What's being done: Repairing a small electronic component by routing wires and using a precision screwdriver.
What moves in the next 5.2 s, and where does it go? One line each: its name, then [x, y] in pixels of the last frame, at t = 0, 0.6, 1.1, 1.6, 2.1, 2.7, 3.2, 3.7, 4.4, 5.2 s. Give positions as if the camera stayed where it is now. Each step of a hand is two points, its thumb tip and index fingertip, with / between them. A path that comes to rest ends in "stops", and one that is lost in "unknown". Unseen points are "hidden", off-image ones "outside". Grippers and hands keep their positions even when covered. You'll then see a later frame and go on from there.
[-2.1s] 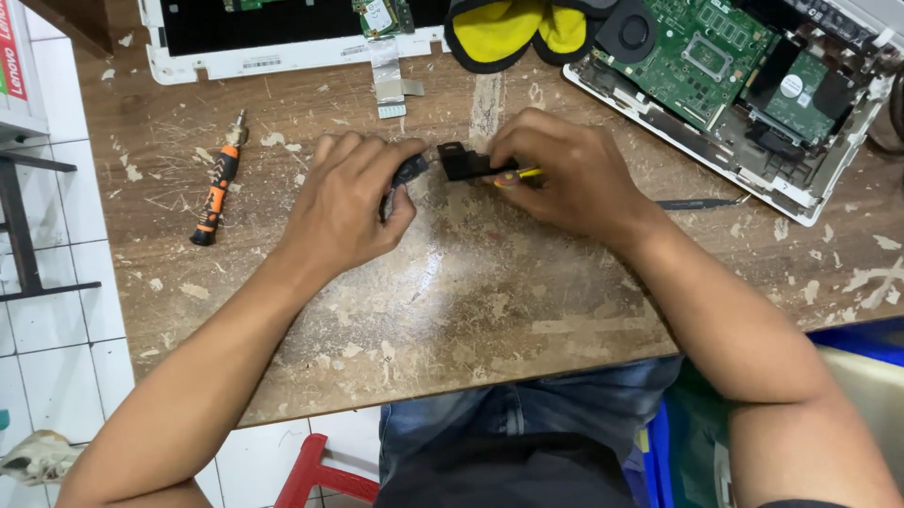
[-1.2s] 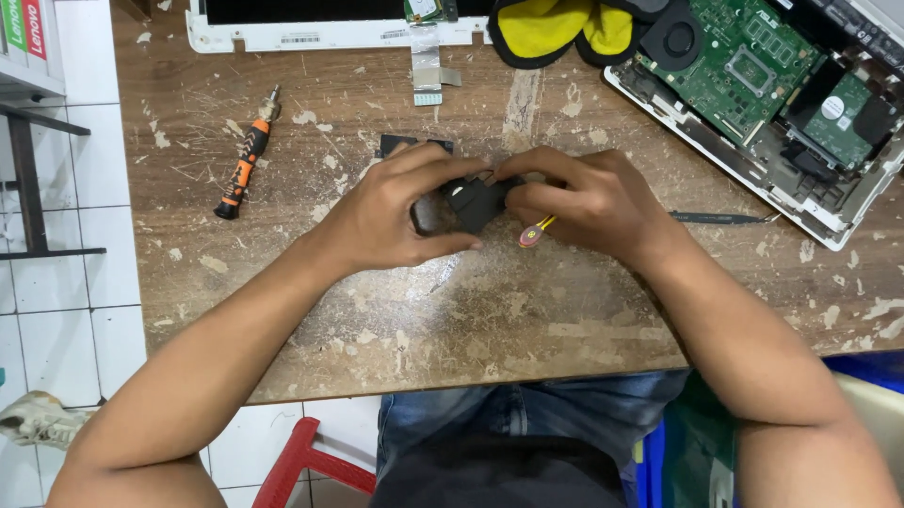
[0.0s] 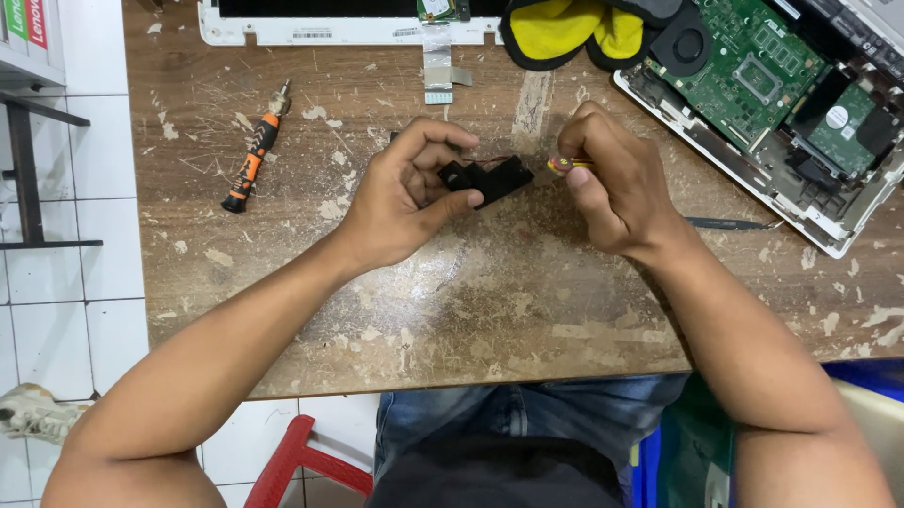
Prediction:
black laptop speaker module: [487, 181] [497, 205] [501, 204] [489, 183] [481, 208] [473, 198] [472, 203] [476, 199] [473, 201] [472, 193]
black laptop speaker module: [413, 145] [407, 146] [406, 144] [406, 144] [425, 140] [441, 127] stops
yellow and black toothbrush: [578, 164] [549, 169] [549, 158] [523, 196] [519, 196] [521, 182] [507, 192] [499, 194] [501, 181] [495, 183]
left hand: [474, 196]/[469, 142] [484, 213]/[478, 160] [488, 214]/[471, 162] [469, 189]/[472, 153] [470, 186]/[492, 168] [464, 168]/[486, 149] [459, 173]/[484, 159] [482, 191]/[498, 161] [474, 217]/[492, 148] [487, 212]/[500, 150]
right hand: [574, 171]/[563, 164] [557, 166]/[548, 176] [553, 160]/[548, 166] [527, 197]/[542, 201] [524, 195]/[551, 206] [529, 173]/[550, 195] [521, 178]/[539, 204] [507, 180]/[524, 204] [510, 181]/[519, 189] [522, 191]/[519, 197]

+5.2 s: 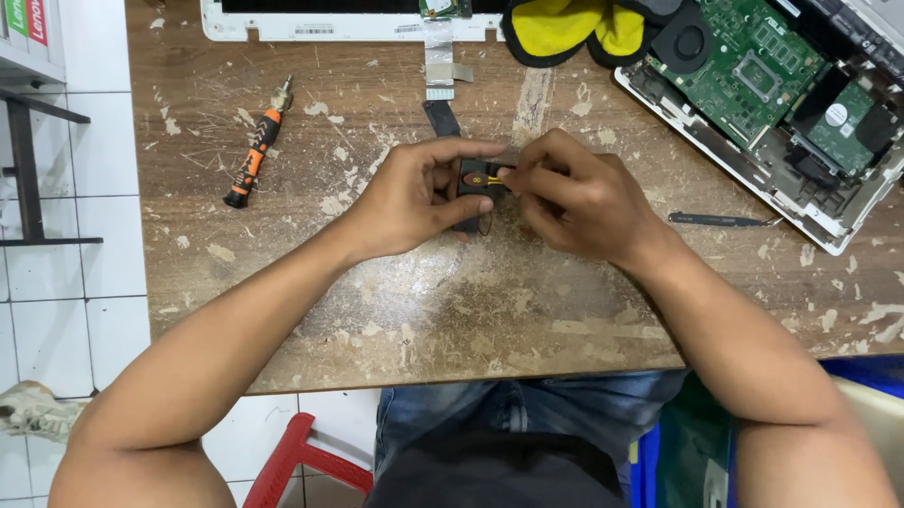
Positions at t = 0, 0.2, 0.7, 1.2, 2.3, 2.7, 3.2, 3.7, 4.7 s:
black laptop speaker module: [475, 190] [476, 193] [476, 190] [477, 192] [492, 182] [494, 200] [488, 174] [495, 205] [481, 174]
yellow and black toothbrush: [497, 181] [498, 174] [496, 185] [499, 175] [551, 161] [532, 175] [549, 170] [520, 165] [535, 174]
left hand: [489, 209]/[503, 148] [489, 208]/[504, 157] [487, 207]/[502, 156] [490, 205]/[504, 160] [486, 201]/[493, 162] [490, 213]/[496, 186] [486, 188]/[488, 163] [495, 222]/[499, 200] [485, 190]/[484, 167]
right hand: [524, 188]/[521, 194] [525, 183]/[523, 191] [523, 194]/[522, 201] [524, 184]/[522, 192] [553, 158]/[550, 157] [534, 175]/[530, 179] [551, 168]/[547, 170] [521, 164]/[523, 168] [538, 174]/[541, 178]

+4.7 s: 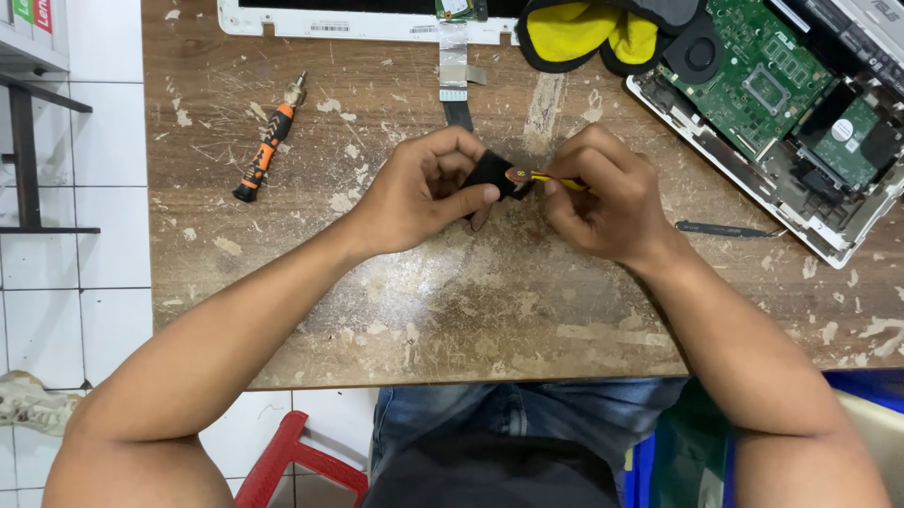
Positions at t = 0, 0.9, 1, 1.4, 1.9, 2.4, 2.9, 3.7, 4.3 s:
black laptop speaker module: [493, 175] [500, 196] [498, 186] [494, 198] [470, 181] [460, 181] [463, 184] [484, 189] [488, 202]
black laptop speaker module: [458, 117] [458, 117] [458, 117] [458, 117] [469, 122] [473, 125] [469, 125] [467, 130] [467, 134]
yellow and black toothbrush: [545, 178] [552, 162] [558, 176] [554, 155] [554, 164] [554, 172] [548, 180] [528, 188] [574, 150]
left hand: [497, 191]/[497, 168] [503, 213]/[507, 197] [500, 203]/[502, 187] [506, 213]/[507, 200] [492, 186]/[481, 170] [502, 197]/[500, 182] [481, 203]/[481, 183] [494, 208]/[495, 205] [493, 219]/[496, 216]
right hand: [548, 177]/[551, 182] [552, 163]/[557, 166] [559, 178]/[565, 178] [548, 154]/[555, 158] [551, 162]/[556, 163] [551, 171]/[557, 172] [546, 178]/[554, 181] [527, 185]/[532, 191] [568, 155]/[574, 148]

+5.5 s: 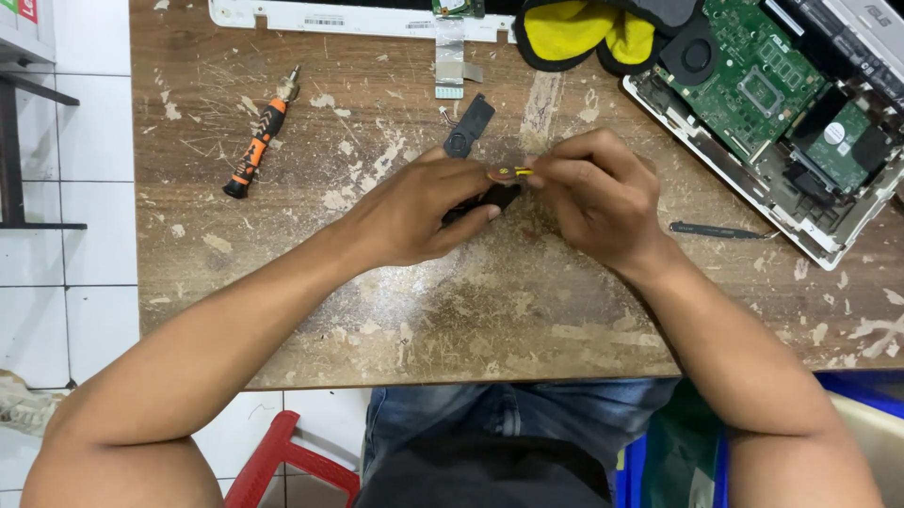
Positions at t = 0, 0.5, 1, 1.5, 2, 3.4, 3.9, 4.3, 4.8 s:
black laptop speaker module: [486, 200] [483, 178] [473, 170] [498, 220] [472, 171] [476, 175] [481, 171] [483, 205] [484, 187]
yellow and black toothbrush: [528, 171] [558, 167] [538, 175] [516, 181] [565, 170] [543, 192] [558, 192] [550, 190] [560, 194]
left hand: [497, 212]/[503, 205] [488, 192]/[483, 180] [486, 184]/[479, 175] [505, 231]/[506, 216] [486, 185]/[485, 165] [484, 195]/[473, 170] [486, 191]/[478, 164] [488, 222]/[490, 199] [493, 209]/[490, 187]
right hand: [532, 163]/[525, 171] [555, 163]/[551, 154] [544, 172]/[544, 182] [533, 173]/[531, 194] [562, 177]/[567, 169] [537, 192]/[541, 193] [554, 194]/[558, 190] [549, 193]/[551, 192] [557, 195]/[556, 191]

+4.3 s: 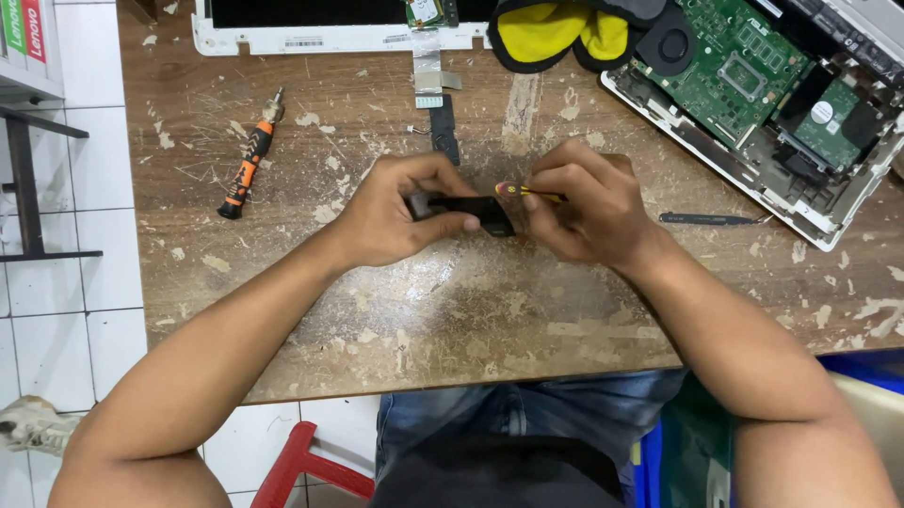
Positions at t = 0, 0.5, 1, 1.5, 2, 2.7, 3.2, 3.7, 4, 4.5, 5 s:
black laptop speaker module: [466, 210] [465, 193] [460, 195] [465, 204] [472, 214] [464, 187] stops
yellow and black toothbrush: [531, 190] [542, 194] [545, 206] [531, 207] [512, 196] [539, 197] [529, 195] [525, 203] [521, 189] stops
left hand: [473, 227]/[473, 204] [476, 214]/[470, 192] [473, 213]/[464, 190] [476, 218]/[471, 196] [476, 229]/[470, 211] [469, 205]/[460, 179] stops
right hand: [531, 194]/[533, 193] [539, 195]/[539, 191] [539, 209]/[538, 204] [524, 205]/[527, 204] [516, 194]/[511, 199] [536, 199]/[530, 199] [531, 194]/[528, 196] [526, 199]/[519, 199] [525, 188]/[517, 190] [527, 191]/[523, 193] [522, 196]/[520, 197]

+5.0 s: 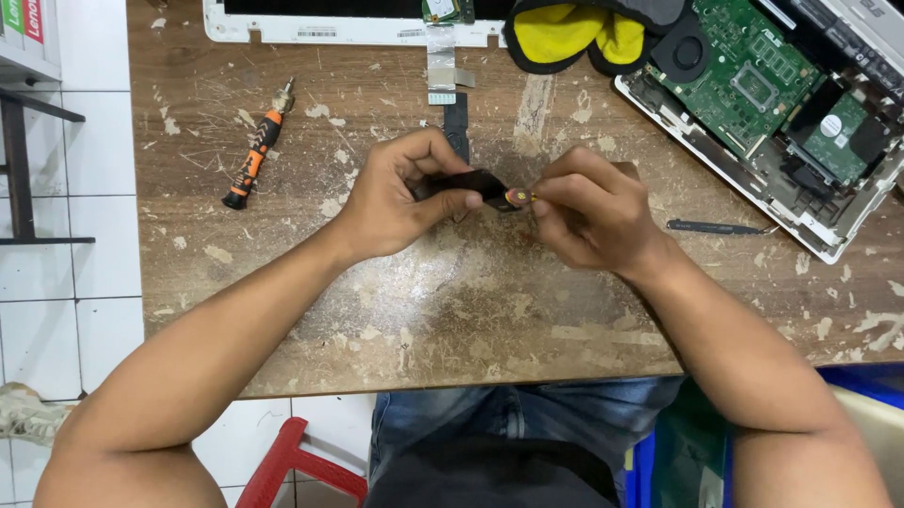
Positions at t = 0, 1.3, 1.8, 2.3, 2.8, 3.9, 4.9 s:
black laptop speaker module: [473, 185] [474, 186] [479, 209] [476, 173] [484, 214] [494, 202] [500, 203]
left hand: [485, 201]/[476, 176] [487, 205]/[478, 179] [488, 225]/[484, 203] [476, 190]/[469, 164] [493, 231]/[488, 207] [485, 185]/[476, 157] [489, 220]/[483, 195]

